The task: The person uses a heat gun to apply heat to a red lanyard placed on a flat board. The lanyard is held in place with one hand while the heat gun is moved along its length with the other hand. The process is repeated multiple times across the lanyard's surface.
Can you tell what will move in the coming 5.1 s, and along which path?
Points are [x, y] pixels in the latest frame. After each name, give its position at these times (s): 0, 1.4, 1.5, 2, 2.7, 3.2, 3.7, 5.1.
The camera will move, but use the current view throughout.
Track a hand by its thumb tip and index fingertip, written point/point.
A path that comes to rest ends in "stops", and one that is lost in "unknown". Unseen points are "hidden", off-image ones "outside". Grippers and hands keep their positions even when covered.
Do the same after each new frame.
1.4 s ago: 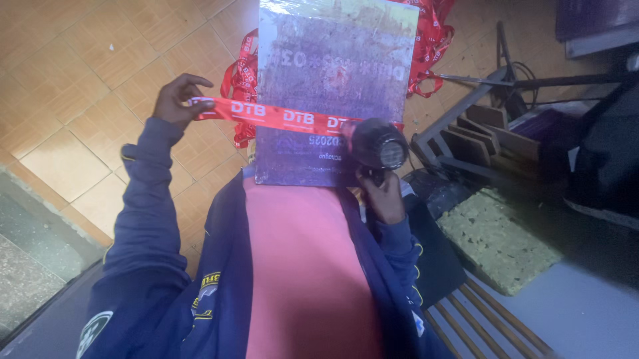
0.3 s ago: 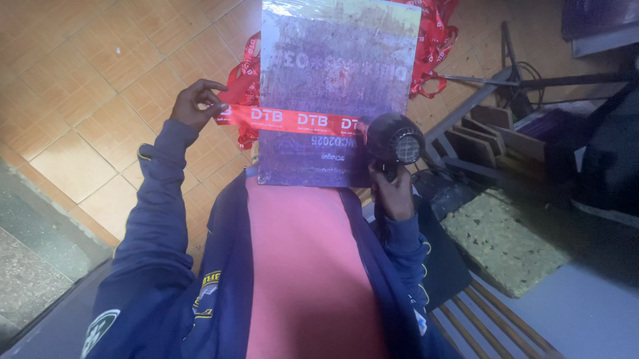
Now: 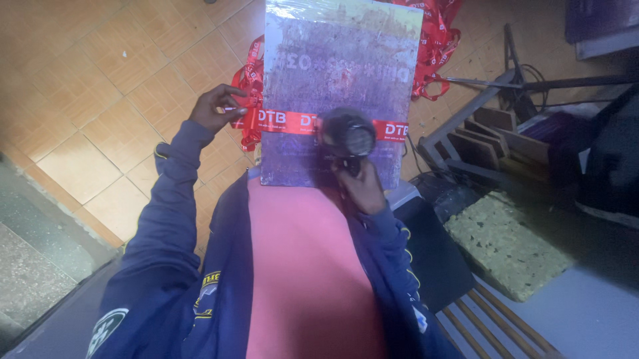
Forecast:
black heat gun: [346, 136] [363, 135] [369, 137] [381, 145] [360, 143] [375, 144] [376, 137] [366, 130]
red printed lanyard ribbon: [305, 123] [313, 124] [315, 124] [317, 125] [316, 127] [314, 127] [314, 130] [315, 115]
left hand: [248, 114]/[245, 93] [262, 118]/[259, 95] [260, 117]/[256, 95] [264, 117]/[259, 96] [259, 116]/[255, 97] [257, 115]/[253, 100] [254, 116]/[247, 98] [246, 102]/[247, 80]
right hand: [330, 169]/[334, 171] [346, 166]/[350, 167] [349, 167]/[354, 170] [357, 171]/[363, 172] [342, 173]/[347, 174] [358, 174]/[362, 167] [363, 168]/[370, 164] [348, 160]/[354, 161]

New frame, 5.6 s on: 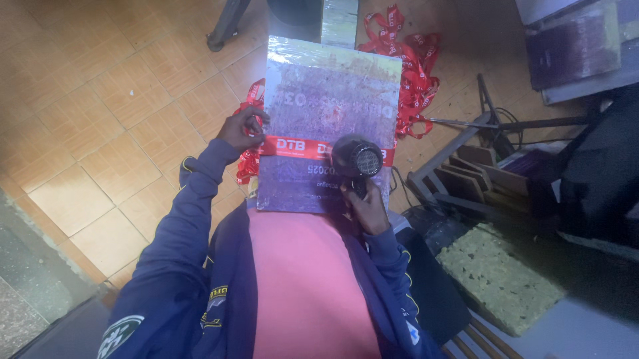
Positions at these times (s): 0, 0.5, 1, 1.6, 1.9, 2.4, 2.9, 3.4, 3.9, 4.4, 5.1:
black heat gun: [356, 158] [359, 156] [372, 156] [379, 153] [353, 156] [340, 162] [354, 164] [346, 159] [340, 160] [311, 155] [325, 158]
red printed lanyard ribbon: [312, 149] [311, 146] [309, 146] [310, 146] [309, 147] [305, 148] [309, 149] [302, 149] [302, 150] [279, 147] [292, 149]
left hand: [263, 139]/[267, 119] [250, 137]/[251, 116] [228, 136]/[229, 113] [248, 137]/[249, 116] [247, 134]/[249, 115] [245, 136]/[247, 115] [242, 136]/[245, 117] [237, 140]/[239, 119] [257, 149]/[251, 129] [260, 138]/[258, 125] [257, 144]/[254, 127]
right hand: [340, 187]/[345, 187] [340, 185]/[346, 187] [355, 182]/[357, 185] [360, 179]/[362, 181] [335, 186]/[341, 186] [328, 195]/[331, 194] [338, 194]/[342, 196] [333, 190]/[335, 192] [329, 189]/[332, 190] [305, 190]/[306, 186] [318, 190]/[320, 188]

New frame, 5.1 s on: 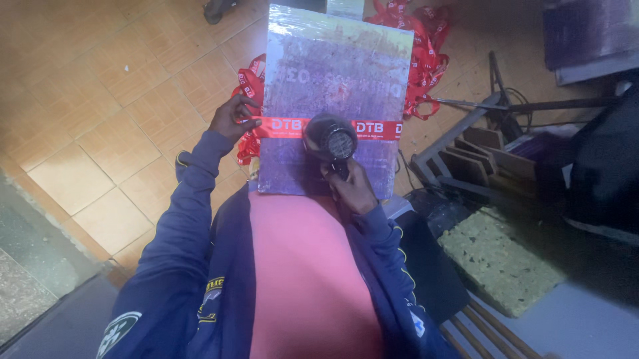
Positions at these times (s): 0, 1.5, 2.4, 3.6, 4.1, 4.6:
black heat gun: [330, 139] [322, 139] [339, 130] [390, 136] [366, 130] [355, 138]
red printed lanyard ribbon: [296, 128] [288, 129] [299, 130] [311, 130] stops
left hand: [260, 122]/[256, 105] [254, 114]/[249, 110] [199, 102]/[211, 109] [231, 121]/[229, 115] [259, 124]/[256, 110] [261, 113]/[260, 103]
right hand: [323, 172]/[325, 170] [316, 172]/[319, 164] [330, 165]/[334, 161] [370, 164]/[374, 168] [349, 160]/[354, 163] [340, 168]/[344, 167]

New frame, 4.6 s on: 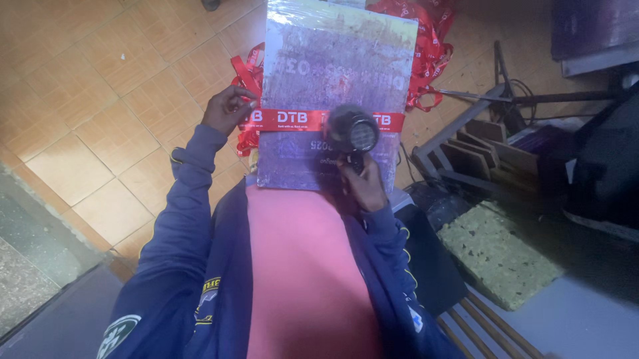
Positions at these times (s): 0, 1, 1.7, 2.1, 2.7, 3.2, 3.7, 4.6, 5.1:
black heat gun: [351, 131] [366, 135] [393, 127] [368, 123] [364, 131] [356, 133] [371, 128] [384, 132] [355, 134]
red printed lanyard ribbon: [310, 121] [313, 120] [315, 121] [315, 121] [312, 125] [311, 130] stops
left hand: [256, 105]/[254, 94] [260, 115]/[258, 97] [226, 114]/[221, 99] [256, 121]/[252, 101] [249, 125]/[246, 104] [251, 136]/[247, 115] [240, 144]/[238, 124] [237, 129]/[234, 113] [257, 142]/[255, 120]
right hand: [336, 162]/[340, 160] [348, 163]/[352, 165] [371, 155]/[375, 155] [349, 154]/[353, 157] [350, 160]/[352, 160] [339, 165]/[344, 169] [356, 153]/[360, 153] [365, 160]/[368, 160] [341, 167]/[342, 168]

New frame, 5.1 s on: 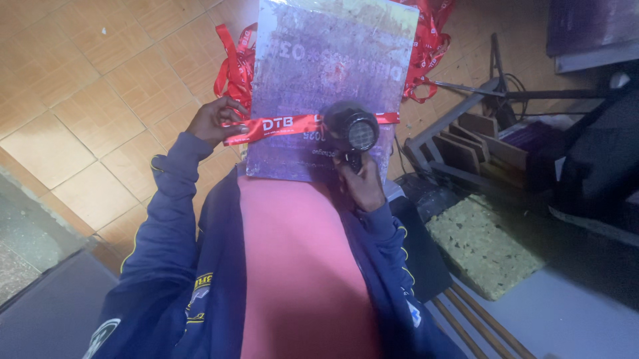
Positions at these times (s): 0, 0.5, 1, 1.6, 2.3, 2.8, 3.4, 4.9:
black heat gun: [350, 128] [358, 128] [373, 132] [365, 128] [417, 145] [447, 159] [436, 159] [435, 158]
red printed lanyard ribbon: [302, 124] [301, 124] [301, 124] [304, 124] [332, 127] [309, 126] [291, 127] [297, 130]
left hand: [248, 131]/[247, 108] [250, 131]/[247, 114] [239, 118]/[239, 108] [309, 162]/[314, 150] [329, 141]/[327, 126] [361, 130]/[357, 119] [380, 114]/[383, 115] [392, 120]/[394, 111]
right hand: [334, 162]/[336, 162] [341, 157]/[346, 162] [355, 160]/[359, 164] [349, 157]/[350, 162] [393, 176]/[393, 177] [428, 186]/[443, 175] [421, 184]/[439, 173] [420, 180]/[440, 169]

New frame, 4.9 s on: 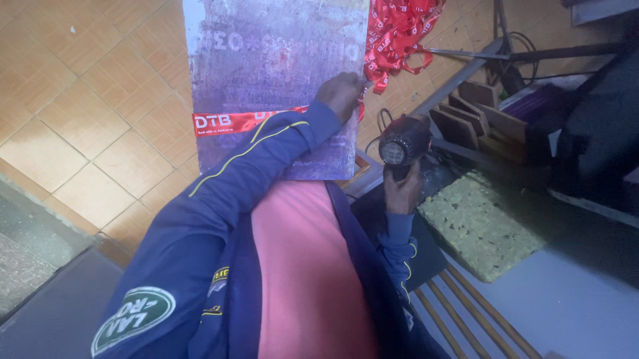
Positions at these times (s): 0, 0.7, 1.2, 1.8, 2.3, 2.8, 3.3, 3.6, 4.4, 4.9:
black heat gun: [403, 142] [416, 149] [404, 141] [380, 143] [371, 142] [367, 140] [364, 145] [359, 144] [328, 134] [307, 135]
red printed lanyard ribbon: [255, 121] [256, 120] [289, 120] [257, 121] [271, 120] [269, 120] [277, 119] [276, 119] [263, 117] [260, 120]
left hand: [358, 100]/[359, 91] [314, 136]/[313, 117] [282, 131]/[277, 114] [309, 124]/[311, 114] [257, 122]/[254, 121] [251, 133]/[244, 127] [209, 108]/[206, 109] [210, 101]/[198, 121] [194, 96]/[199, 112] [206, 107]/[207, 116]
right hand: [388, 166]/[409, 153] [385, 174]/[392, 166] [377, 167]/[375, 167] [354, 170]/[356, 169] [345, 169]/[345, 167] [337, 166]/[335, 165] [338, 171]/[337, 178] [331, 169]/[334, 167] [304, 165]/[311, 170] [291, 174]/[291, 174]

